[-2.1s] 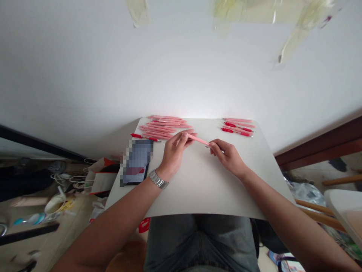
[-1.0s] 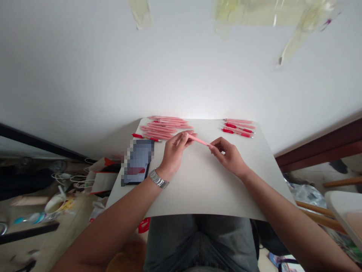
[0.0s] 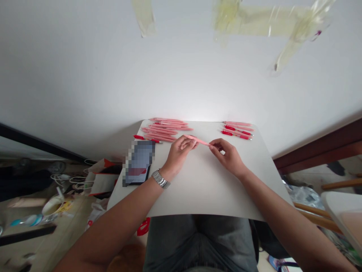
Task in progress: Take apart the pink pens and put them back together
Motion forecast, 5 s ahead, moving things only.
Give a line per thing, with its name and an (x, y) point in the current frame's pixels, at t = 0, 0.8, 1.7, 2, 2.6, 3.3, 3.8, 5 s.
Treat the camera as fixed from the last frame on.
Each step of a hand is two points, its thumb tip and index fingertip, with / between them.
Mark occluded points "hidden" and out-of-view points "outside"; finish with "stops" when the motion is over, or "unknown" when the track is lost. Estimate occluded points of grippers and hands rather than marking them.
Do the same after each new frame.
pink pen: (199, 141) (199, 146) (197, 142) (199, 148) (190, 154) (190, 154) (195, 149) (203, 148)
left hand: (197, 141)/(197, 141) (201, 149)/(206, 143) (181, 132)/(191, 136) (177, 133)/(182, 142) (178, 136)/(176, 143) (178, 133)/(178, 142) (185, 132)/(187, 143) (201, 146)/(198, 145)
right hand: (211, 147)/(210, 147) (215, 145)/(216, 141) (211, 146)/(212, 145) (206, 153)/(206, 151) (211, 147)/(210, 150) (210, 149)/(208, 152) (204, 158)/(203, 154) (211, 150)/(208, 150)

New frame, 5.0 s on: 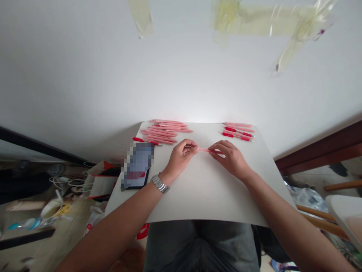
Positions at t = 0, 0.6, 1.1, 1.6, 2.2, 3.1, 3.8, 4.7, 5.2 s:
pink pen: (204, 150) (233, 136) (234, 138) (234, 139) (237, 140) stops
left hand: (201, 149)/(198, 147) (198, 153)/(199, 153) (197, 151)/(198, 153) (196, 151)/(197, 153) (196, 151)/(197, 154) (195, 151)/(196, 153) (165, 135)/(171, 133) (157, 133)/(160, 136) (157, 132)/(161, 132)
right hand: (211, 153)/(208, 152) (236, 139)/(234, 137) (235, 139)/(235, 137) (236, 140)/(235, 137) (216, 146)/(221, 150) stops

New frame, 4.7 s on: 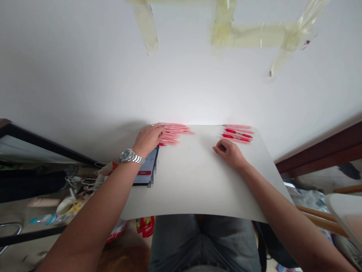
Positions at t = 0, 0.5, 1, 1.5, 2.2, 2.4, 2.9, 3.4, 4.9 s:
pink pen: hidden hidden (191, 139) (202, 146) (205, 148) (208, 148) (211, 146) (211, 154) (206, 151)
left hand: (162, 135)/(164, 137) (162, 133)/(165, 134) (184, 140)/(191, 138) (196, 147)/(201, 146) (198, 150)/(202, 148) (200, 153)/(204, 151) (206, 155)/(206, 155) (199, 146)/(202, 143) (197, 144)/(205, 146)
right hand: (215, 148)/(220, 150) (215, 148)/(219, 150) (215, 147)/(221, 150) (219, 141)/(220, 144) (214, 147)/(215, 146) (215, 146)/(215, 143) (210, 149)/(208, 150) (210, 150)/(209, 154) (208, 152)/(203, 157)

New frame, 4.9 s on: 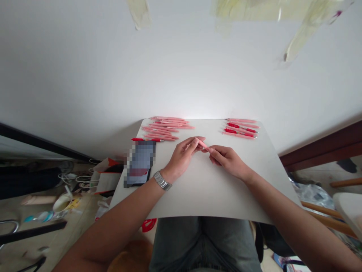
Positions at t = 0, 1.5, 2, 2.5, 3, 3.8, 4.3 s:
left hand: (198, 140)/(206, 143) (195, 139)/(200, 137) (195, 139)/(201, 138) (195, 139)/(201, 138) (196, 139)/(202, 137) (195, 139)/(201, 140) (193, 138)/(198, 136)
right hand: (210, 150)/(204, 155) (211, 147)/(207, 155) stops

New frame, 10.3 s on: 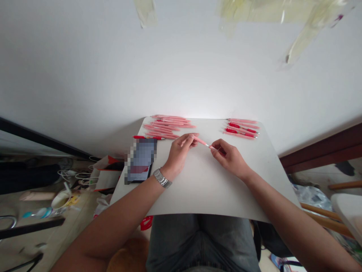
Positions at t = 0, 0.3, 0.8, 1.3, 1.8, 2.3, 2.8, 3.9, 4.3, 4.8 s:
pink pen: (200, 141) (201, 141) (201, 141) (199, 140) (198, 139) (191, 137) (189, 144) stops
left hand: (194, 136)/(198, 135) (195, 137)/(200, 136) (195, 137)/(199, 135) (194, 136)/(198, 134) (191, 134)/(196, 133) (186, 132)/(190, 134) (192, 136)/(193, 137) (193, 143)/(190, 144) stops

